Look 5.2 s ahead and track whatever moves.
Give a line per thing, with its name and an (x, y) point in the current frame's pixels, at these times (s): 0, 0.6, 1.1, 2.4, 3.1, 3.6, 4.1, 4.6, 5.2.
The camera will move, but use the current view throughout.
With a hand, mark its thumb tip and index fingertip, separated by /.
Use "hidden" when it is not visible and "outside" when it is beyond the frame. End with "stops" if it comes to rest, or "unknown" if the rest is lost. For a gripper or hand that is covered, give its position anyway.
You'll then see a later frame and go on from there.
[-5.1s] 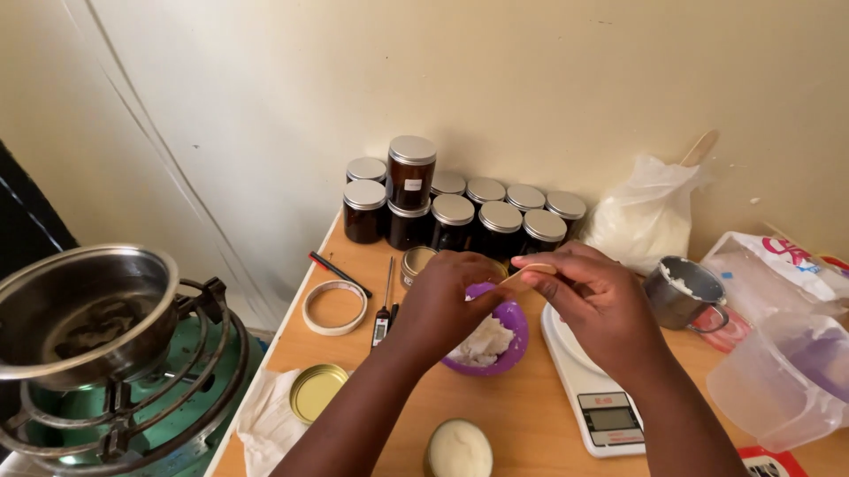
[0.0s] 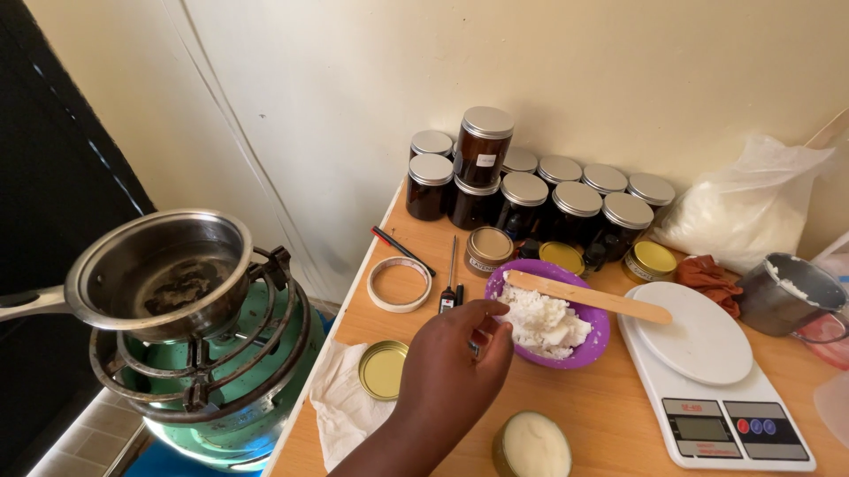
flat wooden stick: (588, 297) (588, 297) (588, 297) (611, 276) (607, 303) (648, 285) (716, 248) (656, 349) (688, 378)
small round tin of white wax: (535, 447) (535, 447) (535, 447) (535, 447) (535, 447) (535, 447) (555, 435) (553, 421) (555, 420)
left hand: (504, 329)/(507, 314) (381, 255)/(377, 256) (453, 310)/(440, 314) (490, 328)/(484, 332) (509, 353)/(515, 336) (521, 355)/(509, 345) outside/(548, 415) (551, 473)/(555, 393) (552, 476)/(563, 397)

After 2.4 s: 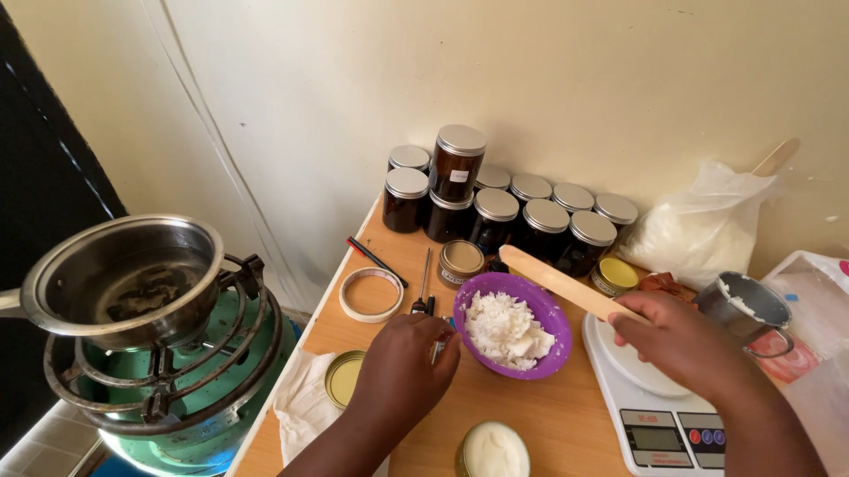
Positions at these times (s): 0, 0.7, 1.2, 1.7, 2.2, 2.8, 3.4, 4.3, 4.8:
flat wooden stick: (573, 290) (569, 316) (606, 300) (665, 266) (613, 361) (641, 389) (592, 399) (613, 397) (656, 400)
small round tin of white wax: (495, 452) (495, 452) (495, 452) (516, 445) (514, 431) stops
left hand: (457, 339)/(451, 342) (475, 364)/(482, 347) (485, 366)/(474, 356) outside/(510, 425) outside/(517, 403) outside/(524, 408) outside/(524, 414) stops
right hand: (615, 315)/(614, 337) (601, 323)/(602, 349) (653, 309)/(653, 339) (716, 245)/(702, 269) (679, 322)/(660, 316) (700, 359)/(687, 350) (646, 371)/(637, 365) (666, 372)/(657, 368) (712, 370)/(705, 366)

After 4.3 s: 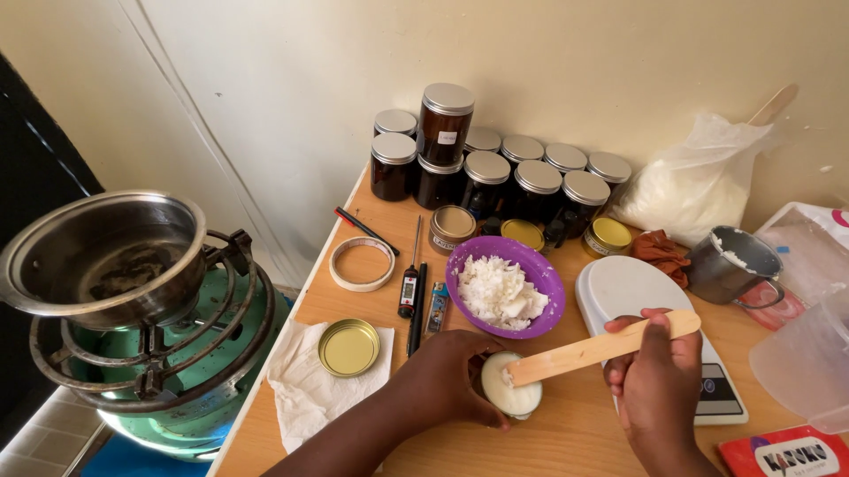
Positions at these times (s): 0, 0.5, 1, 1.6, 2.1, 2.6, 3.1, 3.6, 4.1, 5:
flat wooden stick: (604, 348) (645, 346) (600, 349) (649, 346) (588, 352) (647, 345) (578, 361) (626, 343) (619, 342) (633, 343)
right hand: (656, 322)/(647, 318) (701, 315)/(694, 311) (649, 322)/(641, 320) (706, 314)/(697, 313) (640, 324)/(633, 321) (703, 312)/(693, 309) (622, 321)/(615, 323) (682, 307)/(669, 307) (665, 309)/(655, 311) (692, 306)/(678, 307)

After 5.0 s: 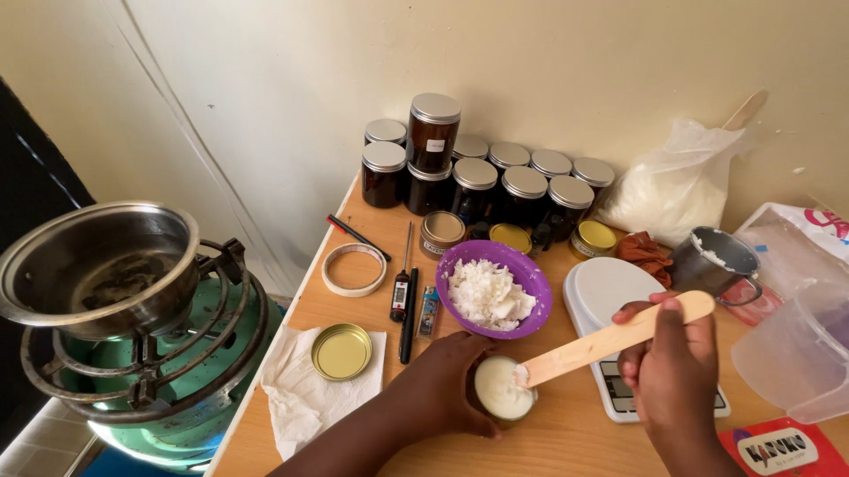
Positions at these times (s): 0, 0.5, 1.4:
right hand: (668, 303)/(655, 304) (645, 308)/(634, 309) (680, 310)/(667, 308)

